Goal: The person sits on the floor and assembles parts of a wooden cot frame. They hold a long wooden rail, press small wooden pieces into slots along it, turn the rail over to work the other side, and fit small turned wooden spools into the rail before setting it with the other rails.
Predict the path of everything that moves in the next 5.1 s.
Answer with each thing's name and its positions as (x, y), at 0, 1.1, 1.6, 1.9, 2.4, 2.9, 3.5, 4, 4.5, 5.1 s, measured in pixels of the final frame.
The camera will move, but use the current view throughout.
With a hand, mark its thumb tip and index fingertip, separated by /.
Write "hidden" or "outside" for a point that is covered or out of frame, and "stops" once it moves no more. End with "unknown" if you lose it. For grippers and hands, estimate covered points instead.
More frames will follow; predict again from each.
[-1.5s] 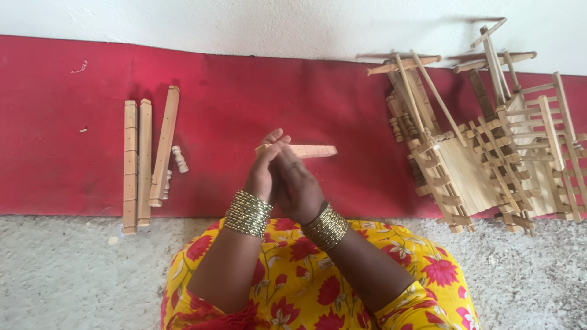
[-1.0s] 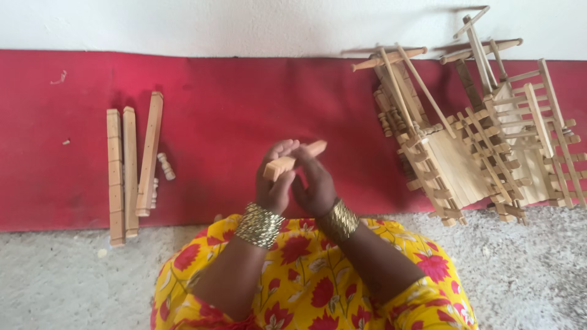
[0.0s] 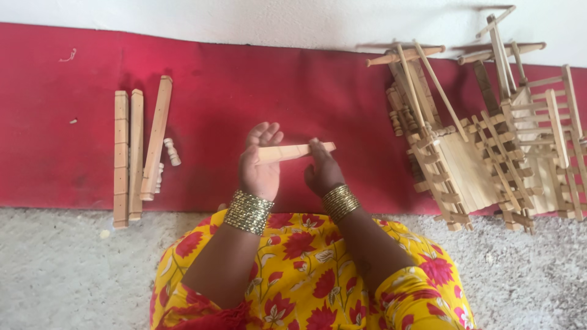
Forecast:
long grooved wooden rail: (293, 152) (300, 153) (294, 163) (288, 163) (299, 153) (291, 151) (288, 144) (288, 147) (282, 153) (282, 148)
left hand: (255, 147)/(265, 126) (306, 156)/(311, 142) (369, 301)/(403, 278) (383, 301)/(397, 265) (255, 150)/(282, 138) (243, 143)/(262, 128) (226, 129)/(249, 124) (235, 136)/(240, 135) (247, 137)/(247, 130) (236, 134)/(257, 127)
right hand: (311, 162)/(310, 138) (308, 151)/(303, 139) (295, 167)/(294, 149) (288, 168)/(289, 148) (288, 166)/(291, 139) (310, 164)/(309, 139) (308, 159)/(305, 140) (320, 158)/(320, 138) (310, 159)/(314, 140) (317, 160)/(316, 141)

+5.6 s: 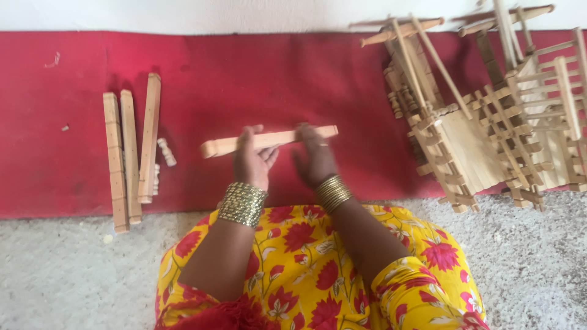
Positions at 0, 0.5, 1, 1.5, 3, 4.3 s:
long grooved wooden rail: (270, 140) (276, 129) (249, 129) (234, 130) (255, 145) (262, 141)
left hand: (245, 130)/(259, 130) (222, 120)/(245, 117) (277, 127)/(280, 128) (266, 131)/(265, 125) (270, 132)/(279, 133) (220, 133)/(240, 123)
right hand: (296, 146)/(298, 134) (368, 129)/(363, 124) (334, 138)/(336, 134) (320, 143)/(321, 136) (310, 162)/(315, 127) (306, 146)/(301, 143)

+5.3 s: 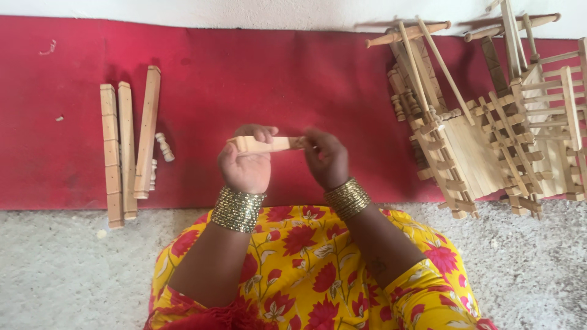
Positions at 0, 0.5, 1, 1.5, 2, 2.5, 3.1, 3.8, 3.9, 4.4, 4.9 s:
long grooved wooden rail: (271, 144) (271, 141) (285, 140) (291, 140) (285, 141) (277, 149) (269, 140) (240, 119) (225, 117) (234, 134) (239, 163)
left hand: (226, 143)/(256, 138) (233, 139)/(256, 131) (252, 136)/(262, 124) (245, 141)/(267, 129) (238, 131)/(265, 120) (236, 146)/(268, 141) (260, 134)/(257, 127) (245, 115)/(252, 113) (272, 118)/(263, 115) (288, 131)/(280, 130) (293, 153)/(281, 148)
right hand: (308, 143)/(309, 135) (305, 144)/(304, 141) (318, 140)/(315, 137) (327, 140)/(327, 137) (320, 139)/(317, 138) (308, 141)/(306, 139) (304, 143)/(300, 140) (336, 129)/(329, 132) (330, 134)/(323, 135) (328, 140)/(325, 137) (336, 145)/(331, 142)

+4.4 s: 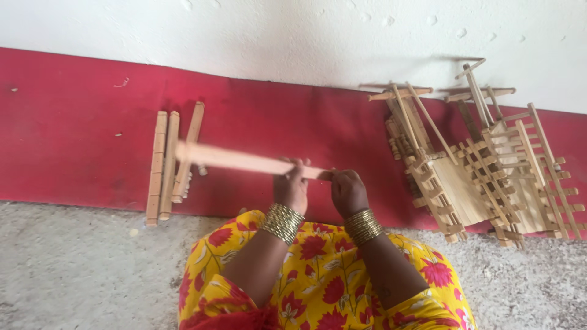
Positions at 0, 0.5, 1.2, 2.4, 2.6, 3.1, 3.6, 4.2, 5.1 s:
long grooved wooden rail: (255, 163) (256, 190) (248, 179) (255, 182) (249, 182) (263, 170) (297, 186) (293, 181) (281, 163)
left hand: (302, 164)/(295, 163) (306, 182)/(295, 177) (272, 164)/(278, 167) (301, 182)/(293, 172) (303, 177)/(294, 170) (272, 155)/(267, 153) (279, 169)/(285, 175) (288, 168)/(287, 167) (275, 150)/(275, 152)
right hand: (335, 175)/(332, 173) (342, 181)/(337, 179) (329, 177)/(329, 169) (311, 197)/(312, 167) (310, 192)/(318, 166) (337, 174)/(335, 170) (300, 204)/(303, 177) (292, 204)/(297, 174) (333, 177)/(335, 168)

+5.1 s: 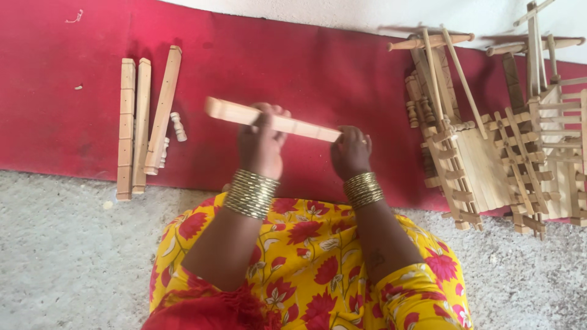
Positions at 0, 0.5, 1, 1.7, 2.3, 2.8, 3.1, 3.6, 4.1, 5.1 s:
long grooved wooden rail: (277, 123) (214, 96) (249, 115) (240, 118) (246, 119) (247, 122) (229, 125) (194, 84) (277, 89) (308, 150)
left hand: (267, 110)/(268, 112) (262, 109)/(268, 110) (257, 122)/(273, 126) (239, 117)/(257, 120) (246, 117)/(264, 119) (249, 121)/(266, 124) (239, 123)/(251, 123) (247, 110)/(256, 114) (275, 111)/(291, 112) (300, 136)/(309, 146)
right hand: (336, 139)/(339, 129) (313, 146)/(314, 138) (287, 179)/(296, 145) (306, 156)/(304, 145) (316, 153)/(309, 146) (318, 147)/(318, 143) (302, 166)/(307, 138) (292, 169)/(301, 148) (314, 155)/(308, 153) (316, 149)/(310, 142)

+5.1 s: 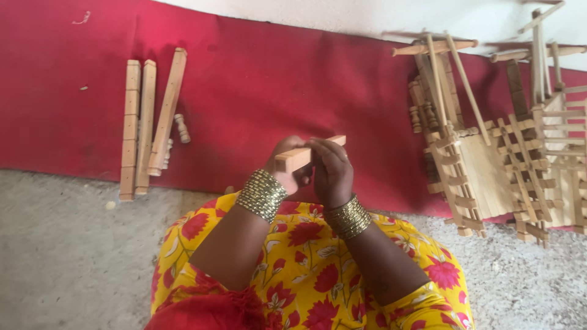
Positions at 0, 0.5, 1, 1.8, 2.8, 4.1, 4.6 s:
long grooved wooden rail: (310, 153) (310, 149) (308, 143) (311, 119) (284, 131) (271, 132) (276, 135)
left hand: (303, 139)/(312, 149) (304, 135)/(307, 146) (301, 126)/(310, 141) (294, 132)/(326, 132) (287, 117)/(302, 119) (285, 127)/(287, 121) (289, 136)/(290, 126)
right hand: (319, 153)/(313, 145) (321, 154)/(317, 141) (326, 151)/(321, 139) (329, 139)/(330, 127) (329, 147)/(327, 124) (344, 137)/(347, 119) (329, 141)/(331, 126)

